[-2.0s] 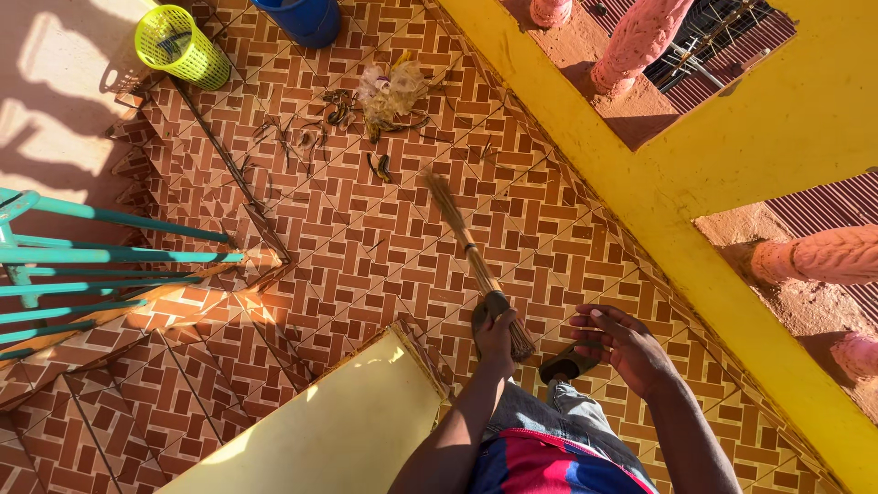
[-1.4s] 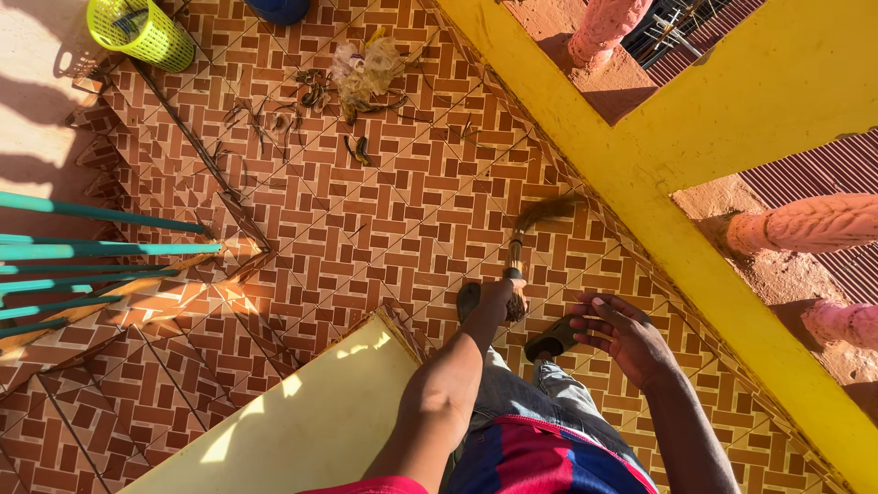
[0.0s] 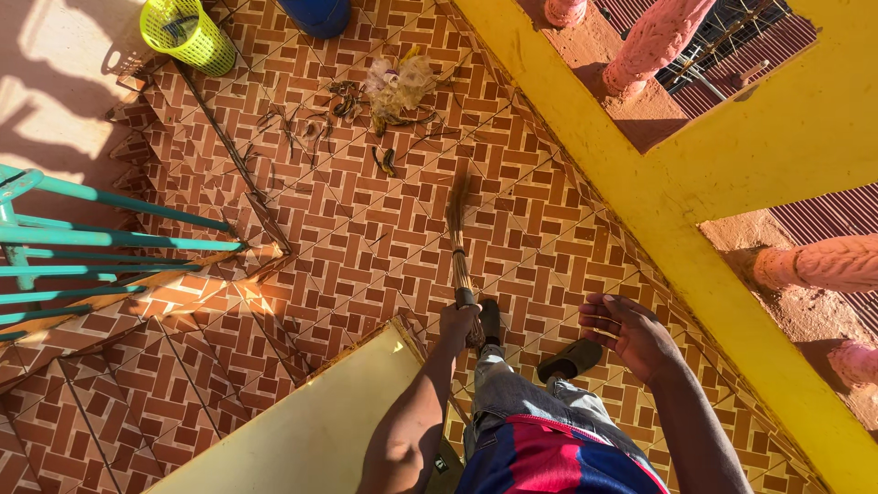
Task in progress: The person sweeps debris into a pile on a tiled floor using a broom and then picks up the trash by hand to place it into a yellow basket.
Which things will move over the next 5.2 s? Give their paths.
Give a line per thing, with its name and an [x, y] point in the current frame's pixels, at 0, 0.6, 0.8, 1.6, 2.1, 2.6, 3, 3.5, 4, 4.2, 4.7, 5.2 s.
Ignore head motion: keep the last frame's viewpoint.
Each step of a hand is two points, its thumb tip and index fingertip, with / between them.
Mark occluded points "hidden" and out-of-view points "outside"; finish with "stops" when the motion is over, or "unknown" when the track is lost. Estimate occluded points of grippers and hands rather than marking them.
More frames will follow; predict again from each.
straw hand broom: [458, 251] [484, 254] [445, 231] [472, 246] [568, 279] [573, 287] [564, 251] [558, 244] [555, 215] [615, 179] [533, 158] [468, 173]
bunch of plastic bags and scraps: [398, 86] [398, 86] [398, 86] [398, 86] [398, 86] [398, 86] [398, 86] [398, 86] [398, 86] [398, 86] [467, 71] [340, 172]
left hand: [482, 304]/[476, 306] [481, 300]/[478, 308] [474, 292]/[471, 292] [484, 302]/[484, 305] [562, 330]/[550, 337] [527, 295]/[534, 296] [488, 287]/[498, 291] [469, 289]/[482, 293] [484, 256]/[497, 266] [500, 223]/[513, 235] [478, 252]/[494, 259] [474, 238]/[492, 242]
right hand: [614, 301]/[595, 300] [645, 284]/[631, 291] [678, 288]/[653, 307] [645, 283]/[617, 299] [555, 307]/[541, 315] [569, 305]/[564, 307] [598, 355]/[605, 322] [597, 349]/[606, 317] [622, 308]/[622, 268] [662, 299]/[670, 250] [561, 228]/[572, 196] [548, 255]/[536, 208]

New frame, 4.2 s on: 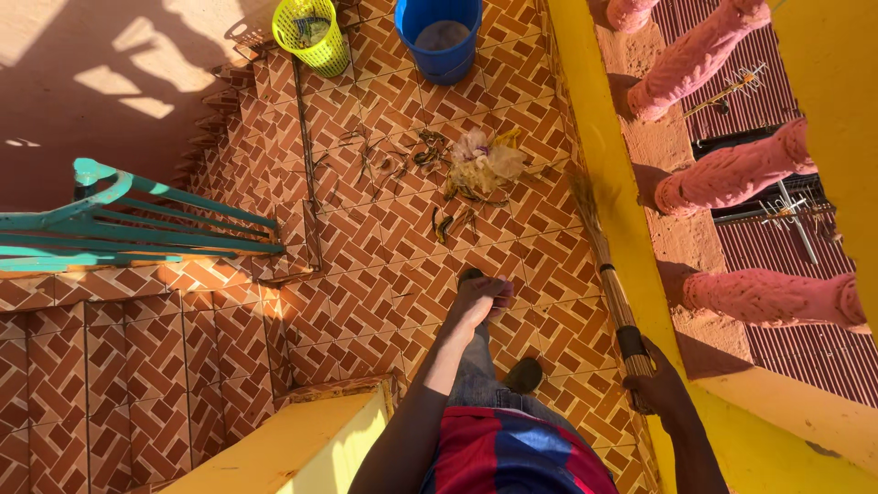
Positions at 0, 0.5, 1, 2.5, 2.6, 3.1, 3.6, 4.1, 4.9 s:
straw hand broom: [606, 268] [543, 230] [485, 227] [519, 297] [479, 293] [507, 262] [556, 284] [548, 256] [511, 224]
bunch of plastic bags and scraps: [484, 162] [510, 155] [348, 199] stops
left hand: [502, 277]/[510, 290] [476, 296]/[488, 306] [476, 283]/[491, 291] [456, 328]/[470, 334] [451, 334]/[466, 340] [433, 317]/[449, 317] [423, 294]/[437, 296] [432, 277]/[446, 282] [436, 284]/[449, 287]
right hand: [622, 381]/[638, 341] [552, 296]/[568, 271] [535, 316]/[535, 272] [522, 346]/[527, 341] [489, 337]/[493, 338] [585, 338]/[577, 296] [608, 354]/[610, 330] [588, 358]/[597, 315] [555, 320]/[564, 310]

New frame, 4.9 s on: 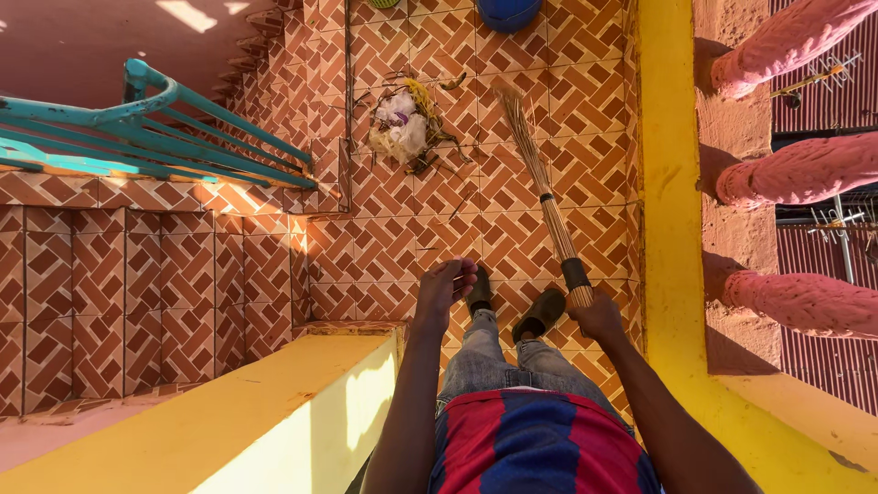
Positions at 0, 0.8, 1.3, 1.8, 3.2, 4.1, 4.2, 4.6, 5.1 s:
straw hand broom: [546, 198] [574, 216] [552, 239] [598, 254] [401, 209] [378, 253] [399, 266] [475, 236] [544, 155]
left hand: [456, 258]/[470, 263] [451, 268]/[464, 272] [457, 267]/[470, 273] [452, 272]/[465, 276] [416, 278]/[417, 283] [387, 324]/[388, 323] [402, 334]/[403, 336] [474, 280]/[481, 304] [543, 223]/[557, 255]
right hand: [571, 314]/[581, 303] [585, 324]/[593, 319] [571, 299]/[564, 300] [565, 300]/[563, 301] [513, 299]/[508, 310] [519, 293]/[514, 303] [522, 289]/[518, 299] [511, 284]/[505, 304] [568, 262]/[569, 240]

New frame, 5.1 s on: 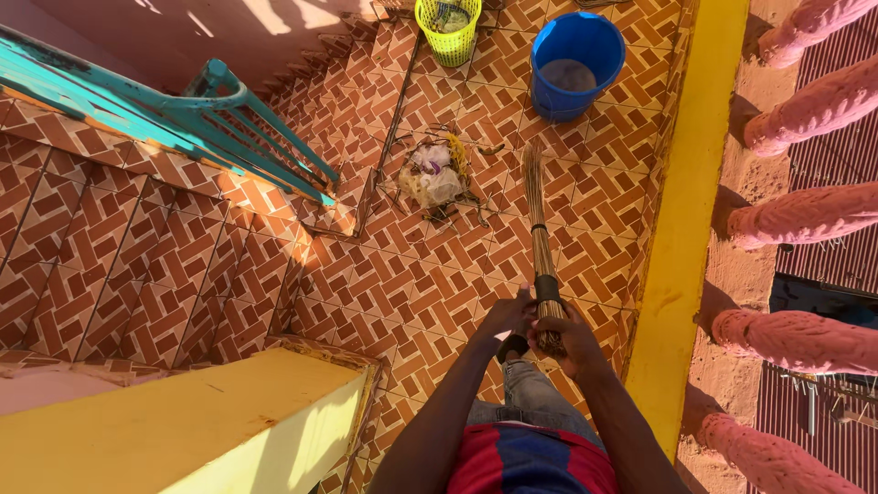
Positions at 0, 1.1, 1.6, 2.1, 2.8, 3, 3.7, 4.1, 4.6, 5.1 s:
straw hand broom: [538, 228] [554, 178] [580, 136] [588, 71] [548, 76] [553, 90] [516, 177] [492, 249] [450, 273] [435, 284]
left hand: [526, 282]/[533, 311] [482, 151]/[498, 160] [512, 130]/[528, 138] [512, 108]/[525, 112] [519, 111]/[530, 112] [531, 103]/[541, 104] [560, 104]/[531, 92] [476, 175]/[463, 189] [435, 238]/[429, 258] [386, 266]/[392, 271]
right hand: [538, 321]/[545, 302] [633, 198]/[618, 168] [627, 125]/[619, 116] [674, 28]/[645, 15] [655, 32]/[617, 14] [670, 38]/[632, 22] [575, 42]/[539, 54] [501, 79]/[473, 79] [469, 141]/[458, 147] [435, 178]/[423, 183]

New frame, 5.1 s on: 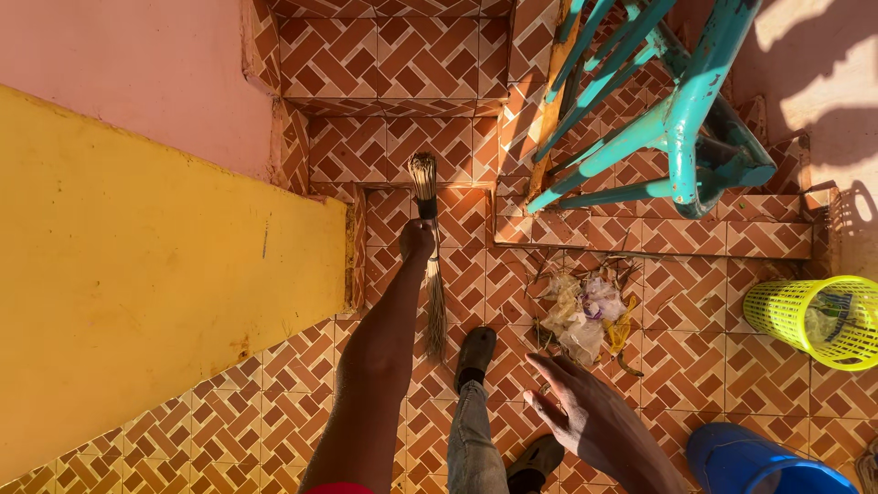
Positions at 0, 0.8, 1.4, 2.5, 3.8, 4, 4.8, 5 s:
straw hand broom: [432, 258] [432, 237] stops
bunch of plastic bags and scraps: [584, 314] [584, 314] [584, 314] [594, 315] [570, 304] [573, 304] [563, 291] [560, 296]
left hand: [430, 217]/[426, 223] [508, 361]/[517, 371] [564, 382]/[520, 345] [573, 337]/[582, 294] [567, 330]/[557, 307] [558, 325]/[558, 305] [563, 316]/[543, 292] [561, 321]/[543, 296]
right hand: [535, 398]/[533, 352] [614, 448]/[614, 404] [615, 463]/[646, 425] [579, 367]/[624, 356] [613, 318]/[622, 317] [623, 311]/[651, 315] [584, 271]/[590, 249] [586, 283]/[594, 272]

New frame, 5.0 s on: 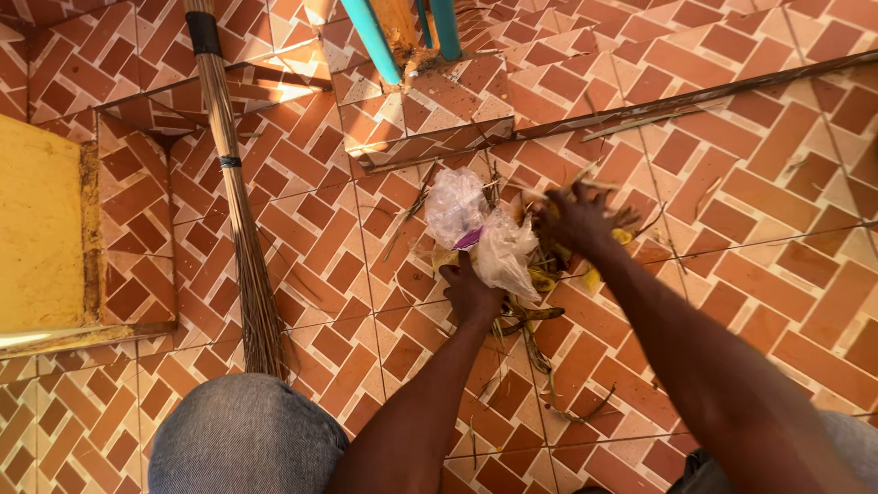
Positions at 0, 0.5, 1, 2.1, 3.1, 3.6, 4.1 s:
bunch of plastic bags and scraps: [488, 236] [480, 255] [535, 245] outside outside outside outside
left hand: [505, 287]/[463, 249] [526, 309]/[484, 281] [609, 294]/[571, 260] outside [838, 231]/outside outside outside
right hand: [536, 211]/[547, 195] [511, 291]/[508, 269] [586, 256]/[575, 253] outside outside outside outside

